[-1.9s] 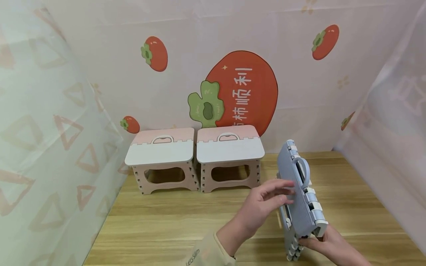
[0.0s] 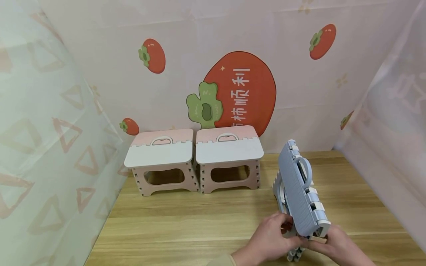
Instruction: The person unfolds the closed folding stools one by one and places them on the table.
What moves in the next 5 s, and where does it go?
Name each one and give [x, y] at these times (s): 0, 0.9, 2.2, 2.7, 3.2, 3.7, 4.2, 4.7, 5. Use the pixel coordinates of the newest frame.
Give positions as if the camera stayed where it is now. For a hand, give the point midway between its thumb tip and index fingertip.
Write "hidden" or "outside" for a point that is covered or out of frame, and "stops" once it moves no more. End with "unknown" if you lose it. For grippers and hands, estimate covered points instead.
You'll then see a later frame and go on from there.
blue and white folding stool: [300, 199] [300, 199] [302, 199] [303, 200] [305, 199] [306, 199] stops
right hand: [299, 229] [302, 235] [312, 235] [317, 236] [319, 232] [323, 232] [326, 232] [328, 231] [330, 232]

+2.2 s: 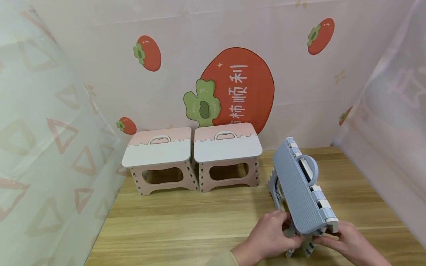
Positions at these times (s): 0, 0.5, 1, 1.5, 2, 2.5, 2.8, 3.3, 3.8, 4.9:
blue and white folding stool: [301, 197] [303, 197] [304, 196] [305, 196] [306, 197] [307, 196] [308, 197] [308, 197] stops
right hand: [311, 232] [316, 232] [319, 228] [322, 228] [325, 228] [328, 228] [329, 228] [332, 227] [333, 226] [337, 226]

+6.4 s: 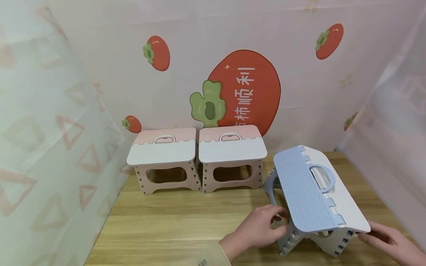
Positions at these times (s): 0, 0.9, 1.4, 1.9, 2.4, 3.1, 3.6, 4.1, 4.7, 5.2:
left hand: [286, 223] [304, 201] [310, 203] stops
right hand: [353, 229] [348, 184] [332, 192] [329, 192] [327, 194] [329, 197] [328, 197] [328, 199] [327, 200] [327, 207]

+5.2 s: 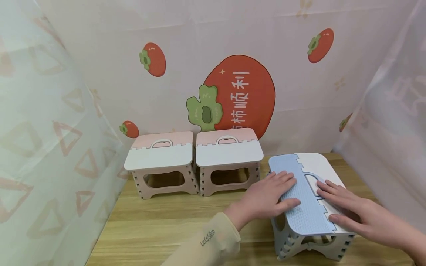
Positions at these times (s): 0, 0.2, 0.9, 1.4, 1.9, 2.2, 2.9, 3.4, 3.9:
blue and white folding stool: [313, 204] [314, 204] [311, 202] [316, 202] [318, 198] [319, 197] [319, 189] [316, 183] [313, 178]
left hand: [296, 191] [291, 184] [287, 179] [288, 180] unknown
right hand: [323, 207] [322, 208] [299, 223] [308, 221] [318, 218] [313, 218] [323, 204] [326, 192] [329, 186]

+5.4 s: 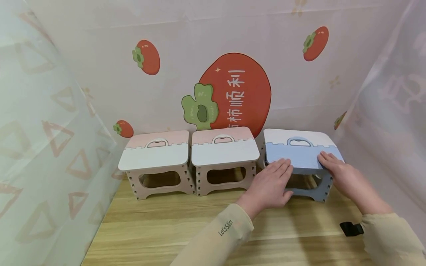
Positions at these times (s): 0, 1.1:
blue and white folding stool: [300, 163] [293, 156]
right hand: [323, 164] [315, 155]

